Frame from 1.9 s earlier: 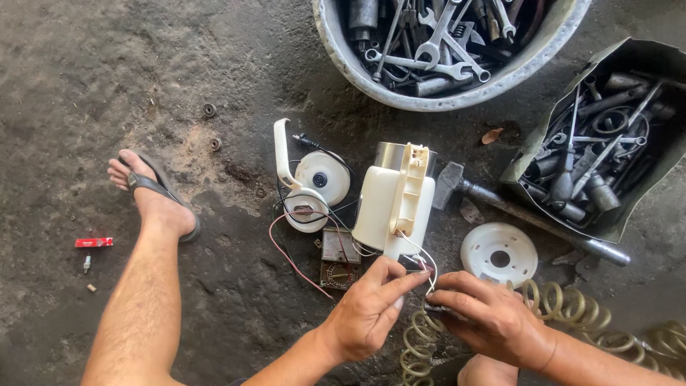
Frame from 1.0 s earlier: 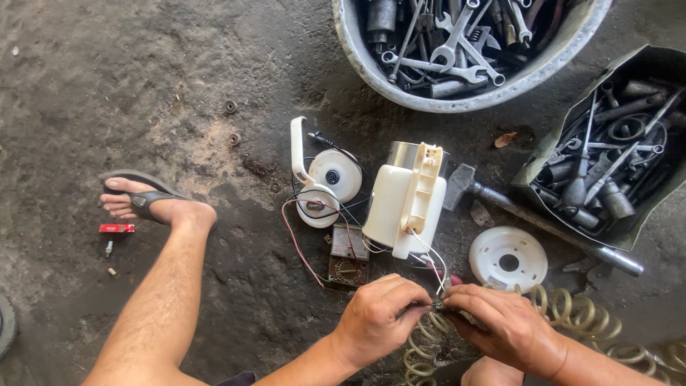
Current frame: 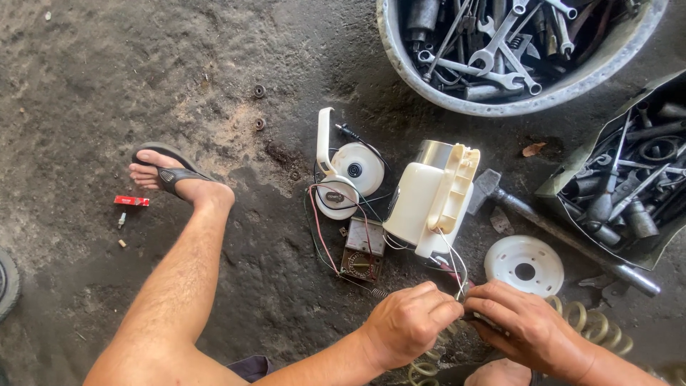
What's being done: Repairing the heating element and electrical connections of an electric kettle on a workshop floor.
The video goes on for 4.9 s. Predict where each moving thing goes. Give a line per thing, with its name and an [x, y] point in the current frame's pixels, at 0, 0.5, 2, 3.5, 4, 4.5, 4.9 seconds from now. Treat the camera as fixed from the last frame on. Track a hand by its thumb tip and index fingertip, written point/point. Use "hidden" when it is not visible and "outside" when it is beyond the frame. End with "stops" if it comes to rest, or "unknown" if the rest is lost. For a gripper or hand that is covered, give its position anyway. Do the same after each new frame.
small black thermostat switch with white wires: [465, 312] [457, 301] [469, 263] [471, 266] stops
left hand: [444, 316]/[456, 307] [445, 305]/[446, 299] [451, 284]/[456, 281] [448, 282]/[447, 274] [447, 281]/[448, 277] [449, 288]/[449, 278] [449, 288]/[450, 280]
right hand: [479, 331]/[467, 304] [477, 322]/[465, 295] [492, 258]/[474, 248] [490, 263]/[472, 253] [487, 266]/[472, 255] stops

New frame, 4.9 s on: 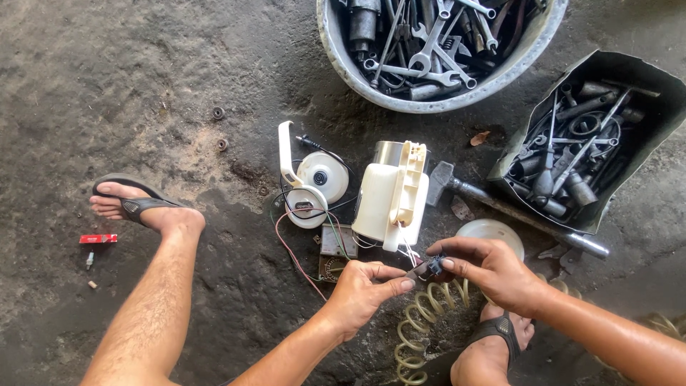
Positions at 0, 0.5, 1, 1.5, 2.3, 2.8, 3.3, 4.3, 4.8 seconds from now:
small black thermostat switch with white wires: [429, 267] [428, 258] [410, 240] [374, 221] [370, 221] [373, 223] [379, 224] [376, 229] [380, 221]
small dark piece of sandpaper: hidden hidden hidden hidden hidden [396, 245] [402, 244] [398, 235] [403, 231]
left hand: [411, 287]/[413, 279] [397, 273]/[389, 248] [387, 246]/[381, 232] [368, 222]/[383, 226] [369, 221]/[374, 223] [370, 218]/[372, 231] [377, 220]/[380, 228] [373, 213]/[378, 222] [379, 222]/[383, 214]
right hand: [446, 263]/[431, 253] [451, 253]/[436, 246] [434, 231]/[424, 227] [409, 241]/[405, 239] [414, 270]/[405, 246] [404, 262]/[390, 226] [400, 254]/[390, 226] [402, 245]/[391, 225] [402, 241]/[394, 226]

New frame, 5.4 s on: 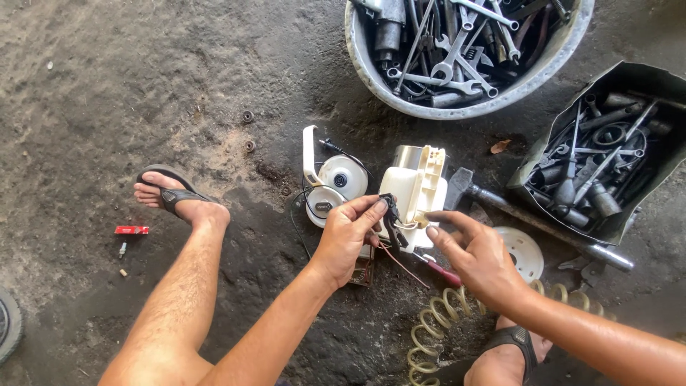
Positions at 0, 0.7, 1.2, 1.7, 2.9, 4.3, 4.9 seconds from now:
white electric kettle body: [414, 195] [414, 195] [414, 195] [414, 195] [432, 169] [439, 237] [429, 253]
small black thermostat switch with white wires: [390, 213] [448, 182] [455, 175] [469, 180] [432, 173] stops
small dark piece of sandpaper: [437, 222] [470, 183] hidden hidden hidden hidden hidden
left hand: [383, 205]/[392, 204] [384, 227]/[384, 241] [422, 252]/[402, 244] [428, 244]/[398, 223] [435, 201]/[404, 178] [443, 212]/[432, 200] [388, 275]/[419, 207]
right hand: [427, 227]/[430, 218] [455, 200]/[452, 196] [464, 195]/[460, 185] [485, 202]/[477, 192] [489, 185]/[492, 195] [472, 231]/[486, 238] [458, 245]/[475, 247]

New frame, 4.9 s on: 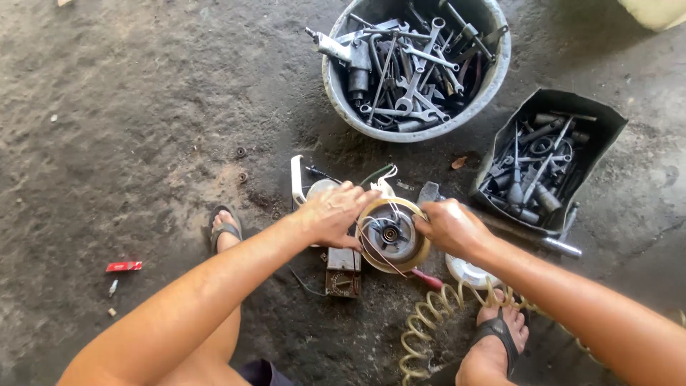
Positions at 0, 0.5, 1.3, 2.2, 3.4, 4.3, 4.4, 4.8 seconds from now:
white electric kettle body: [392, 232] [393, 246] [387, 231] [397, 227] stops
left hand: [358, 249]/[379, 188] [361, 266]/[386, 216] [374, 216]/[380, 197] [384, 209]/[390, 190] [388, 211]/[394, 193] stops
right hand: [414, 220]/[429, 223] [416, 238]/[422, 223] [420, 228]/[417, 205] [426, 224]/[421, 190] [405, 234]/[396, 218] [418, 236]/[398, 219] [420, 235]/[400, 219] [419, 238]/[408, 221]

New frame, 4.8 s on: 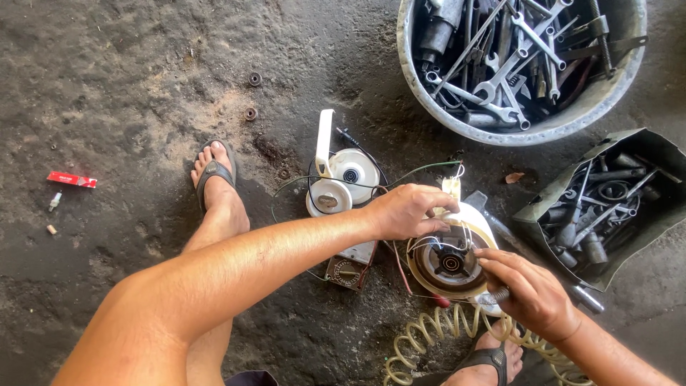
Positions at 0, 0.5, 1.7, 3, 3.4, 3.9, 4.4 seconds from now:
white electric kettle body: [452, 251] [454, 252] [454, 262] [441, 258] [432, 263] [424, 269] [424, 278]
small black thermostat switch with white wires: hidden hidden hidden [454, 196] [441, 198] [434, 220] [435, 227]
left hand: [446, 228]/[456, 209] [451, 228]/[457, 208] [446, 250]/[454, 228] [460, 195]/[441, 180] [436, 211]/[427, 211] [412, 242]/[417, 234] [412, 248]/[420, 236]
right hand: [485, 276]/[483, 256] [486, 285]/[487, 272] [487, 284]/[493, 270] [434, 305]/[430, 272] [410, 321]/[395, 283] [389, 325]/[379, 287] [429, 276]/[430, 269]

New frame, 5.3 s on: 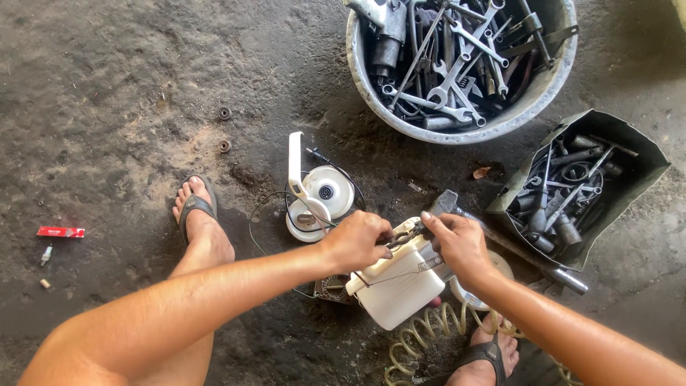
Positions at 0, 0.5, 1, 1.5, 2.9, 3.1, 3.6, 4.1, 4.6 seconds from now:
small black thermostat switch with white wires: [405, 236] [412, 226] [416, 224] [417, 226] [417, 223] [417, 221] [405, 203] hidden hidden
left hand: [390, 255]/[391, 238] [385, 240]/[391, 235] [387, 245]/[394, 234] [385, 244]/[394, 234] [394, 237]/[393, 231] [394, 236]/[394, 229] [392, 212]/[390, 193] [391, 249]/[393, 210] [372, 247]/[355, 224]
right hand: [423, 216]/[424, 234] [425, 213]/[421, 229] [426, 213]/[419, 223] [427, 213]/[420, 228] [431, 213]/[427, 231] [431, 211]/[427, 229] [443, 248]/[427, 238] [432, 287]/[426, 274] [448, 282]/[434, 269]

